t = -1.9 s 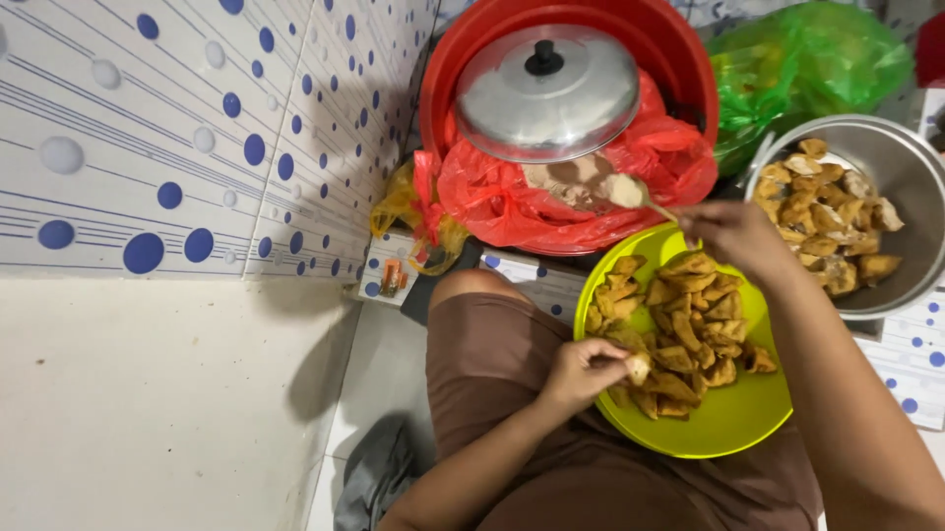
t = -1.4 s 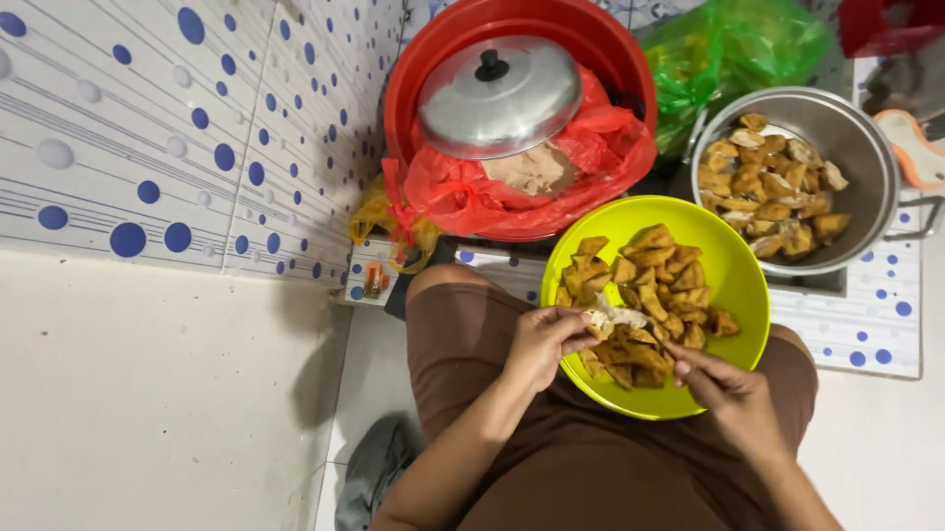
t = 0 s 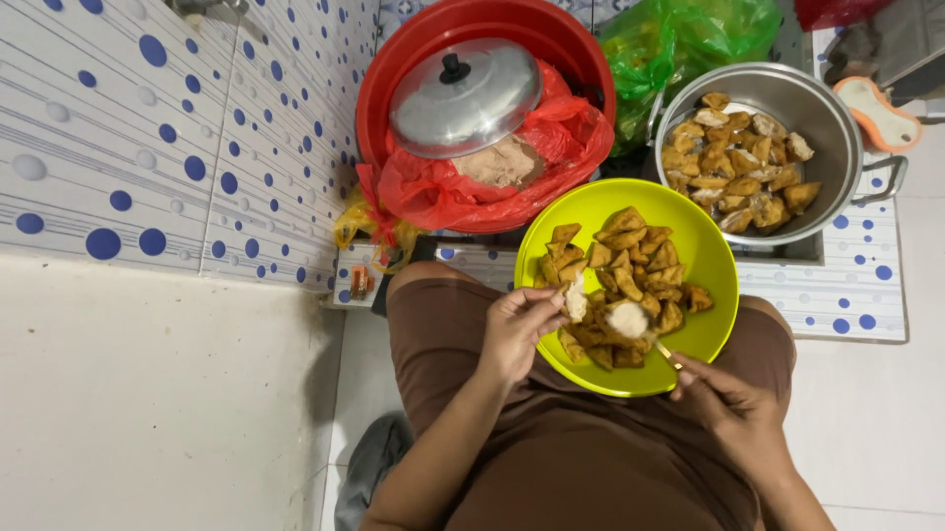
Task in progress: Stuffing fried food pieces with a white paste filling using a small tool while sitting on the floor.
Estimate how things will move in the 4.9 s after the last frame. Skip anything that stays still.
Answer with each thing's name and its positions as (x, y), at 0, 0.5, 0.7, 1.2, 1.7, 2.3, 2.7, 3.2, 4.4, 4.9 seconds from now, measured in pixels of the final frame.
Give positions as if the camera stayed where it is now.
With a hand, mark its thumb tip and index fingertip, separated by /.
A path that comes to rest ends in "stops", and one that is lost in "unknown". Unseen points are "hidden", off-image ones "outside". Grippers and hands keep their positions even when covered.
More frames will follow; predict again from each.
small metal spoon: (650, 339) (627, 354) (647, 345) (620, 343) (628, 342) (621, 357) (631, 358) (635, 346) (642, 351) (622, 344)
fried tofu piece: (573, 302) (591, 331) (574, 315) (587, 324) (589, 339) (587, 337) (577, 327) (588, 348) (546, 300) (585, 351)
left hand: (553, 305)/(552, 301) (575, 328)/(570, 327) (559, 317)/(556, 314) (569, 319)/(565, 317) (574, 330)/(576, 324) (570, 328)/(569, 325) (562, 323)/(563, 318) (574, 340)/(573, 337) (530, 302)/(542, 294) (571, 339)/(573, 333)
right hand: (687, 387)/(677, 361) (674, 394)/(657, 375) (689, 383)/(673, 367) (665, 380)/(649, 362) (680, 390)/(657, 357) (677, 402)/(655, 374) (688, 404)/(670, 377) (694, 391)/(674, 364) (700, 410)/(674, 370) (682, 396)/(657, 358)

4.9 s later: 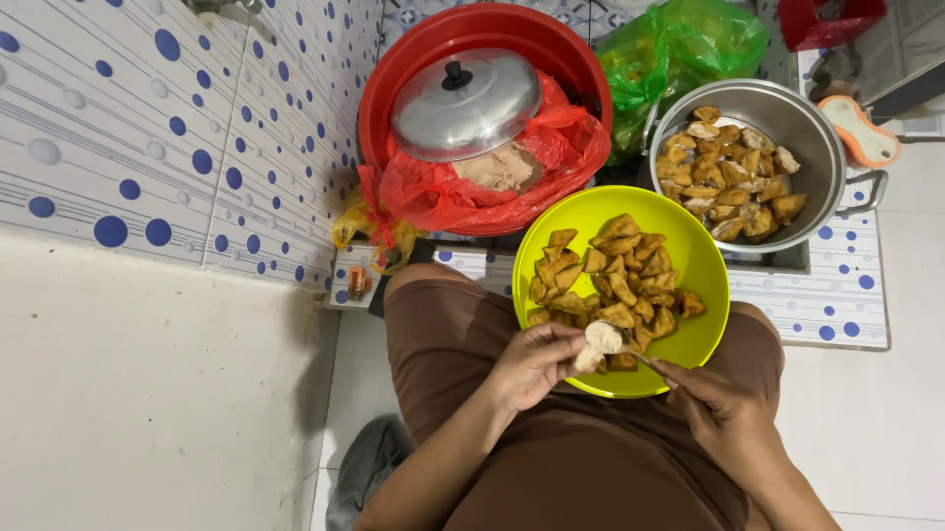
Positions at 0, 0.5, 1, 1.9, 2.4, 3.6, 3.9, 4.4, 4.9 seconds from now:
small metal spoon: (625, 350) (646, 320) (622, 313) (767, 109) (791, 129) (637, 305) (633, 315) (646, 320) (642, 323)
fried tofu piece: (588, 355) (599, 358) (612, 361) (806, 145) hidden hidden hidden hidden hidden
fried tofu piece: hidden hidden hidden hidden hidden (616, 328) (619, 345) (625, 358) (627, 355)
left hand: (574, 343)/(577, 338) (581, 348)/(593, 346) (596, 346)/(617, 349) (596, 321)/(603, 310) (600, 317)/(609, 302) (612, 341)/(607, 316) (620, 367)/(618, 335) (613, 366)/(616, 342) (614, 363)/(617, 356)
right hand: (684, 402)/(659, 364) (661, 369)/(660, 336) (638, 369)/(629, 325) (750, 139)/(764, 137) (767, 166)/(775, 158) (613, 351)/(627, 338) (614, 360)/(628, 347) (635, 371)/(642, 357) (628, 379)/(639, 359)

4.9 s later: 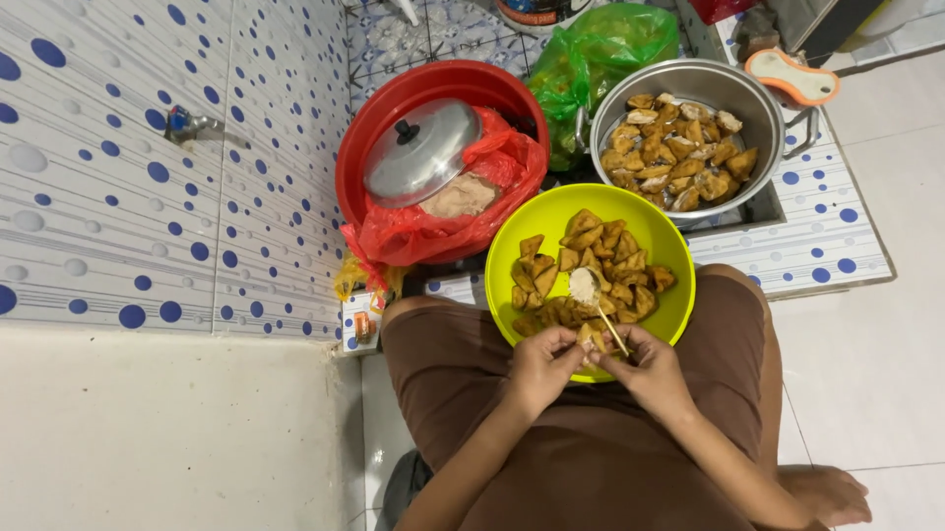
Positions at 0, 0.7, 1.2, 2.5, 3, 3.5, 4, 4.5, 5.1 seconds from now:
small metal spoon: (598, 308) (601, 313) (562, 294) (468, 203) (476, 201) (493, 195) (537, 218) (591, 329) (585, 337)
fried tofu piece: (592, 341) (589, 356) (558, 341) (553, 326) (551, 326) (548, 326) (529, 317) (543, 329) (550, 334)
left hand: (583, 350)/(586, 344) (580, 357)/(576, 347) (554, 344)/(549, 339) (544, 332)/(547, 324) (542, 332)/(545, 326) (539, 331)/(542, 322) (516, 320)/(524, 314) (526, 324)/(535, 322) (534, 329)/(539, 331)
right hand: (596, 362)/(603, 342) (600, 367)/(605, 349) (578, 334)/(583, 329) (478, 201)/(483, 189) (488, 193)/(491, 197) (517, 185)/(511, 189) (571, 219)/(564, 216) (636, 349)/(622, 334) (632, 379)/(609, 352)

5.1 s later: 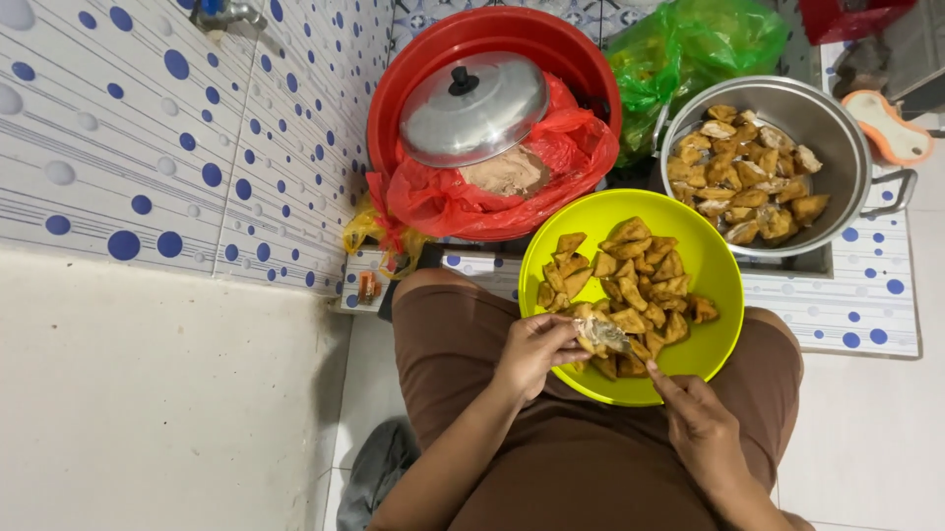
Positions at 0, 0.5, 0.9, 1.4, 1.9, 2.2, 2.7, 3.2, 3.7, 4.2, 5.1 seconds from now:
small metal spoon: (626, 347) (631, 359) (664, 337) (618, 356) (623, 357) (624, 352) (619, 364) (632, 359) (678, 342) (656, 327) (680, 303)
fried tofu piece: (589, 335) (589, 337) (556, 294) (585, 326) (589, 340) (587, 360) (590, 330) (581, 332) (593, 335) (636, 386) (661, 353)
left hand: (572, 327)/(576, 329) (566, 332)/(579, 330) (538, 300)/(546, 293) (572, 328)/(574, 320) (574, 338)/(581, 324) (574, 350)/(582, 339) (565, 333)/(568, 316) (562, 331)/(568, 316) (574, 339)/(589, 331) (619, 378)/(628, 373) (621, 362)/(650, 334)
right hand: (666, 400)/(652, 369) (675, 421)/(656, 382) (710, 411)/(694, 369) (668, 405)/(647, 373) (672, 405)/(655, 375) (679, 402)/(661, 371) (665, 412)/(646, 383) (683, 412)/(667, 384) (686, 391)/(681, 364) (659, 385)/(658, 338) (686, 357)/(680, 329)

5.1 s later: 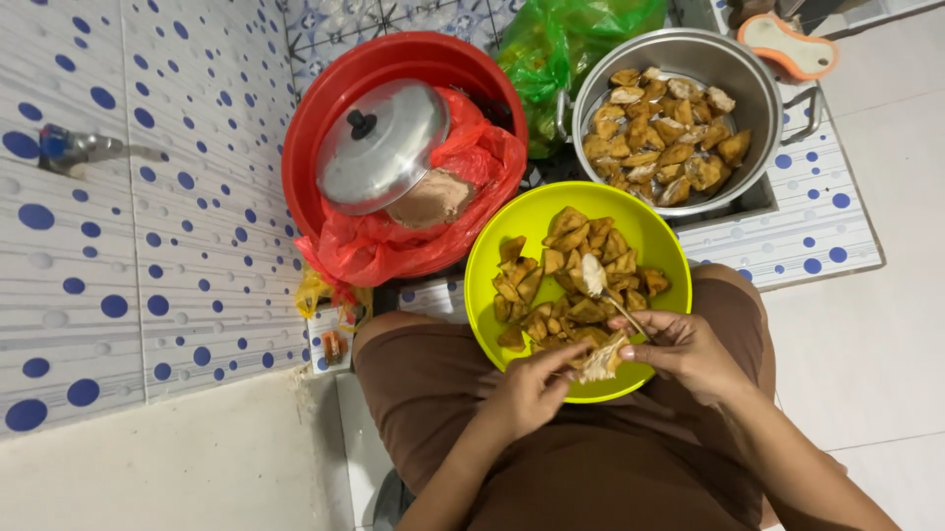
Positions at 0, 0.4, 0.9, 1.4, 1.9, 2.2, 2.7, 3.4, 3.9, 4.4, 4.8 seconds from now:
small metal spoon: (610, 299) (713, 186) (672, 148) (709, 130) (657, 264) (642, 277) (612, 299) (575, 349) (579, 353) (589, 357) (594, 380)
fried tofu piece: (601, 358) (681, 234) (693, 163) hidden hidden hidden hidden hidden hidden hidden hidden
fried tofu piece: hidden hidden hidden hidden hidden (576, 302) (589, 342) (569, 395) (568, 400) (565, 396) (558, 387)
left hand: (562, 380)/(583, 345) (527, 334)/(531, 311) (533, 336)/(540, 313) (535, 337)/(540, 312) (575, 316)/(574, 297) (575, 309)/(570, 292) (583, 337)/(578, 319) (560, 399)/(561, 371) (555, 403)/(559, 378) (549, 401)/(551, 380) (540, 391)/(545, 375)
right hand: (628, 355)/(616, 326) (704, 236)/(707, 217) (685, 184)/(684, 164) (696, 174)/(709, 150) (648, 303)/(651, 292) (631, 319)/(636, 305) (595, 353)/(605, 327) (580, 404)/(576, 377) (587, 407)/(582, 382) (594, 409)/(590, 386) (628, 424)/(613, 397)

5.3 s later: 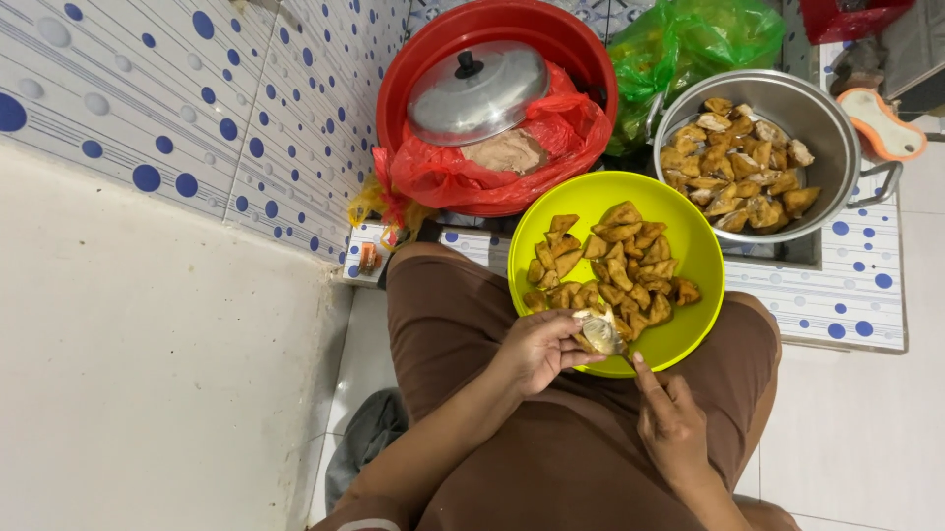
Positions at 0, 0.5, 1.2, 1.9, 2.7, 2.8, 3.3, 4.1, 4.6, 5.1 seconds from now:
small metal spoon: (617, 347) (624, 354) (622, 339) (584, 189) (523, 148) (523, 148) (528, 155) (586, 211) (589, 297) (590, 315)
fried tofu piece: (592, 330) (583, 331) (585, 311) (556, 293) (564, 290) (562, 288) (561, 289) (542, 275) (556, 285) (559, 298)
left hand: (573, 325)/(583, 324) (561, 324)/(577, 323) (567, 317)/(573, 291) (545, 293)/(544, 278) (550, 290)/(561, 277) (549, 290)/(561, 276) (548, 290)/(558, 275) (525, 274)/(538, 267) (536, 281)/(550, 279) (534, 292)/(552, 289)
right hand: (651, 388)/(638, 357) (673, 397)/(651, 364) (665, 391)/(651, 357) (628, 223)/(616, 207) (546, 151)/(543, 145) (550, 151)/(550, 147) (540, 153)/(560, 150) (625, 226)/(623, 220) (623, 336)/(612, 311) (629, 354)/(613, 329)

